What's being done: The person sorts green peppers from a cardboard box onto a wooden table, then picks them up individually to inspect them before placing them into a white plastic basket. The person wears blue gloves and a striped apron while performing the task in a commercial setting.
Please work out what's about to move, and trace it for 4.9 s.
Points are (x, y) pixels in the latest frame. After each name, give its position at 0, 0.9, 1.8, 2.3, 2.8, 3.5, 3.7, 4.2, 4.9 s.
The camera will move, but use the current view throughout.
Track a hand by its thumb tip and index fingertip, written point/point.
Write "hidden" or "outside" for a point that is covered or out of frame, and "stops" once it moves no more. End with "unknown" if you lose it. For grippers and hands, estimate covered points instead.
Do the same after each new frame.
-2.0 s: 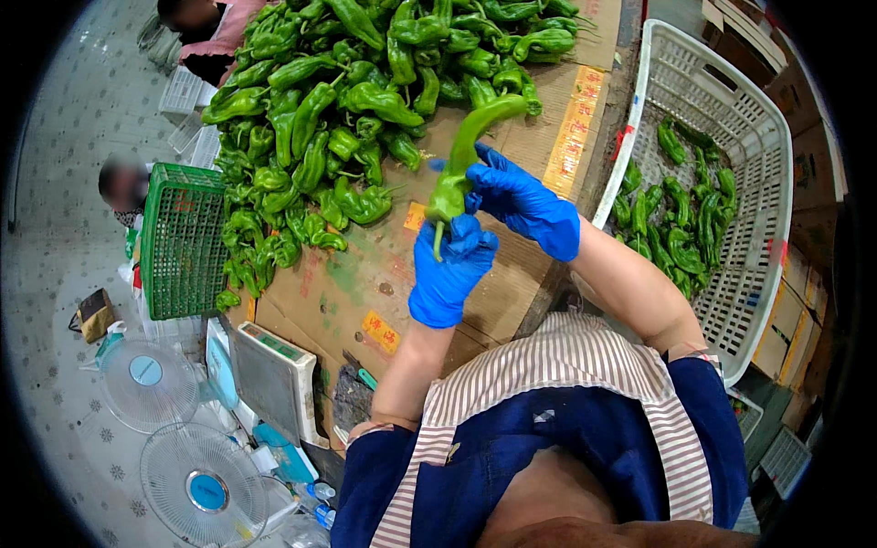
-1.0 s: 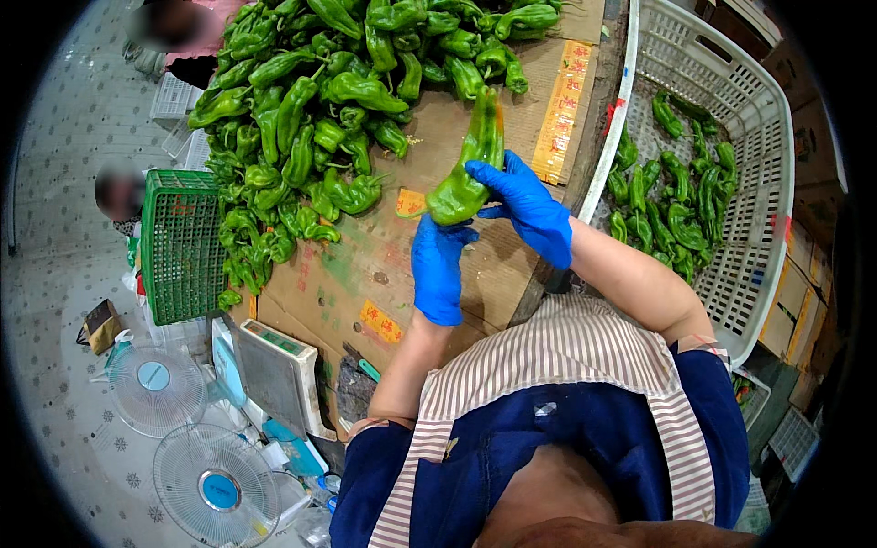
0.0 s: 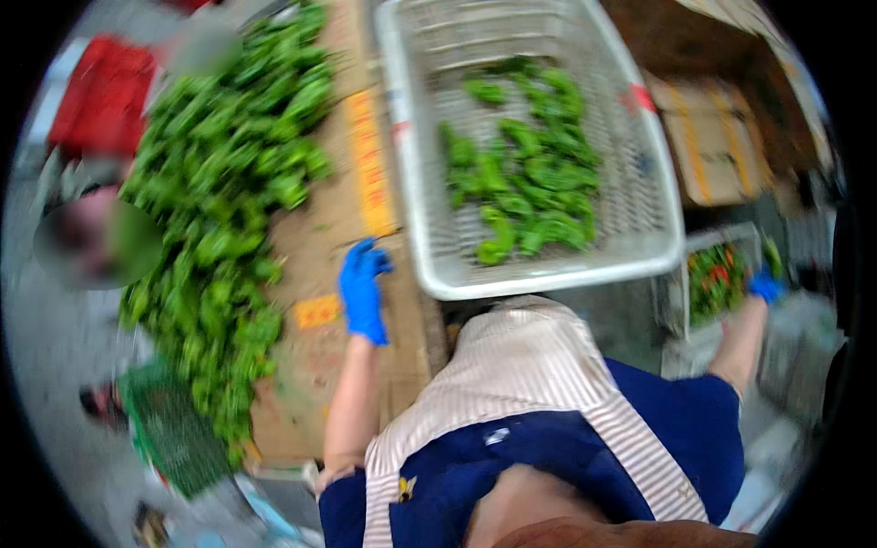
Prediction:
plump green pepper: hidden hidden (332, 181) (347, 177) (386, 183) (354, 195) (337, 212) (392, 247) (535, 88)
long green pepper: hidden hidden hidden hidden hidden (270, 303) (305, 290) (326, 305) (472, 154)
left hand: (373, 256)/(374, 242) (260, 176)/(230, 160) (281, 210)/(262, 196) (217, 244)/(201, 251) (259, 260)/(242, 252) (268, 293)/(272, 284) (304, 287)/(304, 272) (323, 302)/(325, 282) (382, 202)/(338, 180)
right hand: (752, 271)/(764, 263) (451, 92)/(444, 88) (335, 186)/(346, 179) (345, 173)/(348, 176) (370, 152)/(368, 165) (328, 185)/(335, 189) (311, 215)/(321, 212) (372, 212)/(373, 231) (531, 19)/outside

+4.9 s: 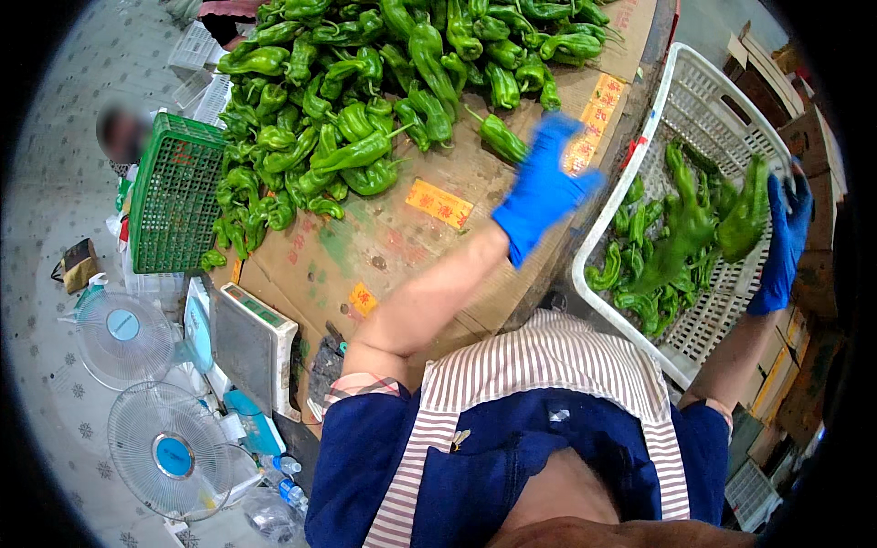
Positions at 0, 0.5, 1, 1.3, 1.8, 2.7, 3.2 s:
small tapered green pepper: (503, 138) (492, 134) (530, 156) (488, 190) (496, 178) (444, 165) (471, 160)
wrinkled light green pepper: (432, 116) (426, 110) (411, 126) (413, 157) (465, 194) (431, 185) (448, 177)
long-stemmed green pepper: (352, 152) (352, 152) (352, 152) (352, 152) (407, 188) (387, 173) (367, 166)
bent green pepper: hidden hidden hidden (427, 194) (410, 222) stops
left hand: (593, 176)/(576, 126) (441, 130)/(416, 115) (385, 158)/(385, 148) (373, 194)/(375, 181) (386, 192)/(378, 155) (408, 192)/(403, 175) (403, 209)/(387, 174)
right hand: (779, 178)/(787, 159) (500, 164)/(506, 130) (536, 158)/(519, 153) (484, 180)/(462, 182) (487, 175)/(466, 180) (435, 177)/(427, 164) (477, 152)/(448, 153)

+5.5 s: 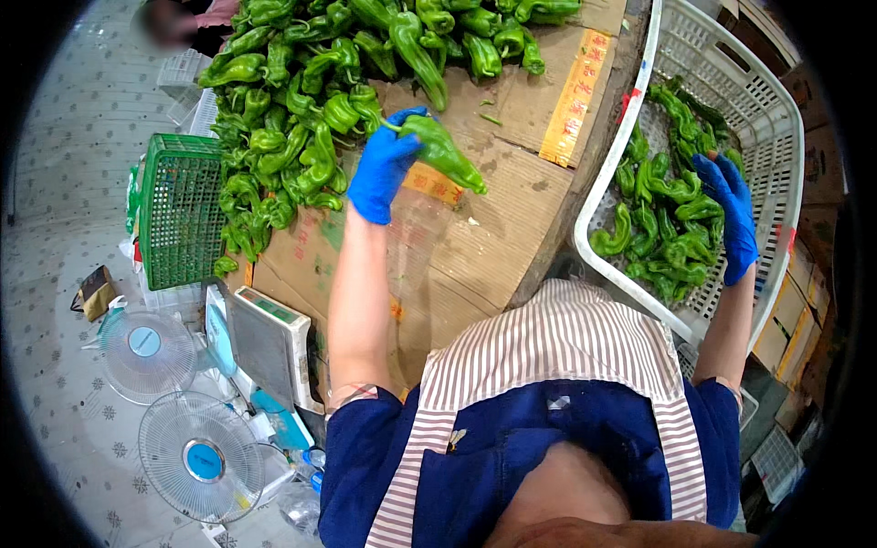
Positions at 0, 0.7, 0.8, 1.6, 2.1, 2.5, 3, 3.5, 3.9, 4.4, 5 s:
long-stemmed green pepper: (441, 151) (667, 137) hidden hidden hidden hidden hidden hidden hidden hidden hidden
curved green pepper: hidden hidden hidden hidden (380, 108) (390, 160) (387, 161) (427, 111) hidden hidden hidden
wrinkled green pepper: hidden hidden hidden hidden hidden (341, 117) (524, 158) hidden hidden hidden hidden
large long green pepper: (418, 58) (418, 58) (418, 58) (418, 58) (418, 58) (418, 58) (418, 58) (418, 58) (413, 46) (341, 73) (480, 86)
thick green pepper: hidden hidden hidden hidden hidden (394, 96) (394, 96) (394, 96) (390, 97) (385, 99) (533, 109)
left hand: (423, 141)/(427, 113) (494, 106)/(473, 74) (426, 88)/(385, 67) (353, 110)/(326, 122) (361, 113)/(347, 124) (337, 137)/(344, 135) (442, 186)/(434, 160) (434, 156)/(423, 135) (440, 80)/(385, 66) (377, 92)/(373, 78) (490, 99)/(506, 85)
right hand: (713, 168)/(708, 153) (572, 257)/(566, 240) (558, 253)/(557, 233) (532, 234)/(533, 219) (519, 239)/(519, 224) (523, 227)/(519, 214) (521, 154)/(500, 155) (682, 187)/(689, 165) (583, 232)/(587, 218) (587, 225)/(588, 211) (571, 248)/(571, 229)

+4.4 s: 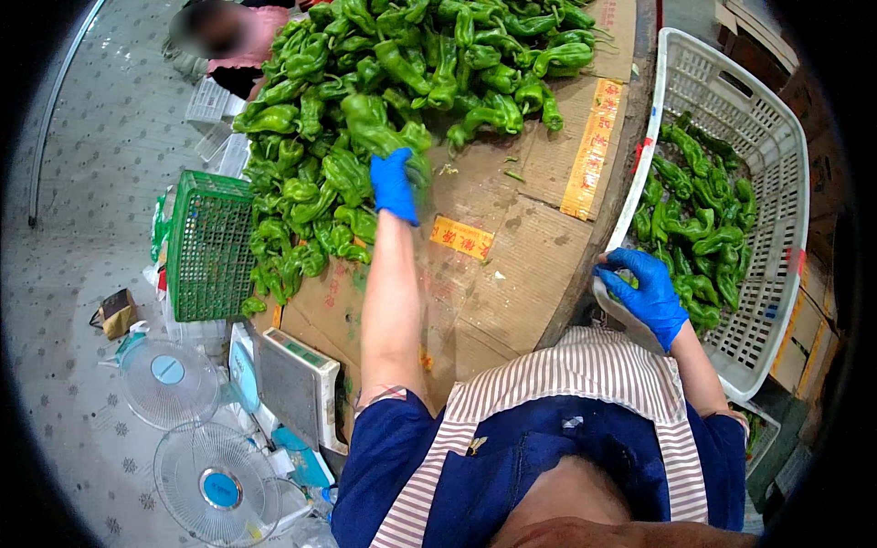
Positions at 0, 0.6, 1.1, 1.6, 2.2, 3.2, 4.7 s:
large long green pepper: (373, 130) (506, 150) (568, 157) hidden hidden hidden hidden
thick green pepper: (415, 158) (554, 172) hidden hidden hidden hidden hidden
left hand: (407, 150)/(403, 136) (514, 162)/(528, 146) (576, 168)/(579, 162) (524, 179)/(497, 140) (550, 179)/(540, 146) (256, 153)/(247, 163) (397, 168)/(371, 152)
right hand: (605, 276)/(606, 262) (590, 300)/(590, 282) (586, 309)/(584, 289) (582, 311)/(580, 292) (582, 304)/(581, 289) (312, 143)/(309, 110) (434, 195)/(452, 158)

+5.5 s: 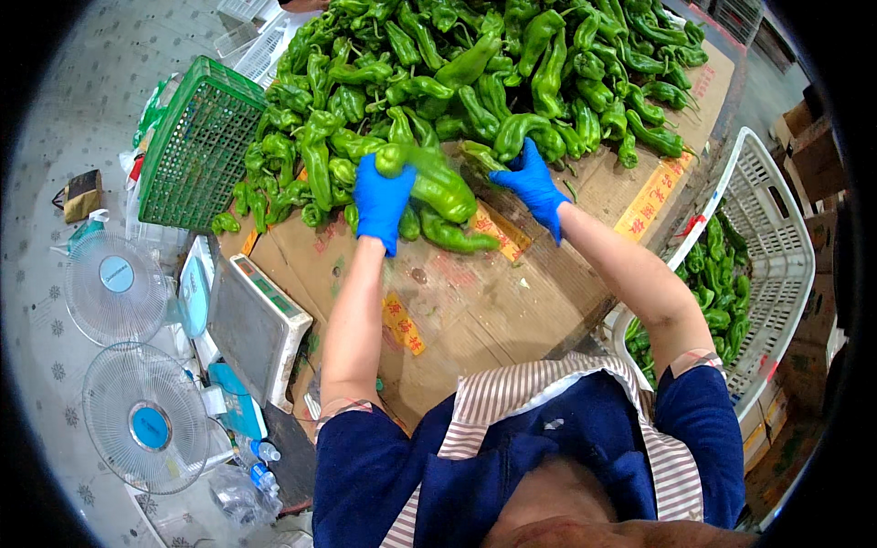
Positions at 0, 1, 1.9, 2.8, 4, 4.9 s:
small withered pepper: (482, 159) (756, 457) hidden hidden hidden hidden
large glossy green pepper: (432, 182) hidden (469, 181) (481, 165) (493, 205) (493, 205)
broad green pepper: hidden hidden hidden hidden (527, 220) (594, 230)
left hand: (412, 166)/(392, 156) (578, 230)/(582, 197) (490, 59)/(470, 39) (466, 219)/(459, 189) (533, 229)/(520, 196) (502, 238)/(481, 203)
right hand: (492, 170)/(507, 136) (743, 476)/(748, 463) (750, 286)/(751, 272) (567, 198)/(578, 168) (549, 276)/(549, 246) (624, 232)/(596, 222)

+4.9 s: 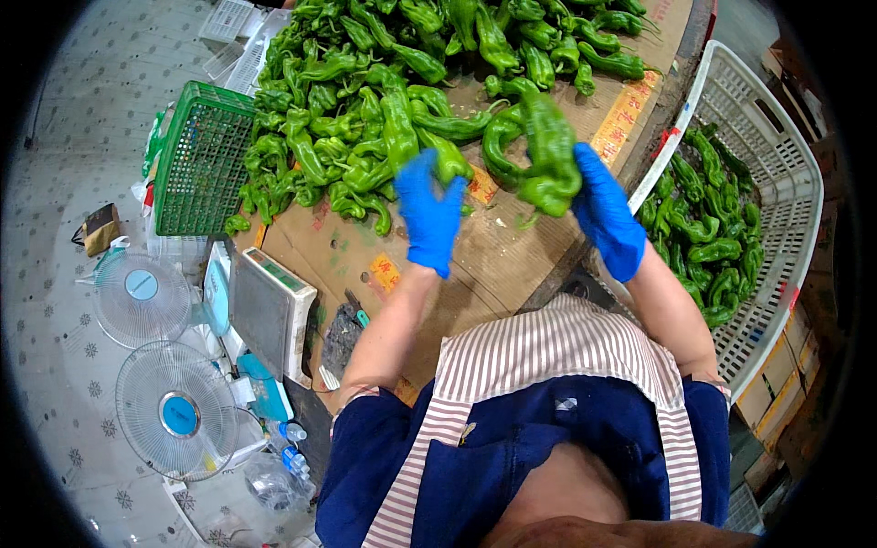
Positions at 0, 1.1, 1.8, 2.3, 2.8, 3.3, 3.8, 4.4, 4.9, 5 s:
large glossy green pepper: (399, 126) (730, 187) hidden hidden hidden hidden hidden hidden hidden hidden
dark curved green pepper: (499, 144) (499, 144) (499, 144) (507, 137) (671, 143) (732, 206) (755, 208) hidden hidden hidden
slender green pepper: (452, 126) (452, 126) (467, 127) (445, 132) (485, 145) (638, 97) hidden hidden hidden hidden
large light green pepper: (445, 158) (445, 158) (445, 158) (445, 158) (466, 146) (485, 137) (635, 157) (612, 121) stops
left hand: (461, 178)/(434, 149) (437, 131)/(435, 104) (461, 135)/(426, 121) (438, 155)/(425, 135) (426, 134)/(426, 126) (483, 156)/(469, 115) (600, 163)/(600, 142) (637, 185)/(640, 153) (596, 187)/(601, 167) (595, 191)/(603, 171)
right hand: (578, 149)/(550, 146) (743, 180)/(724, 162) (634, 173)/(625, 162) (513, 154)/(513, 155) (690, 165)/(672, 149) (723, 222)/(705, 193) (717, 232)/(696, 185) (654, 233)/(647, 228) (646, 227)/(651, 211) (634, 229)/(639, 213)

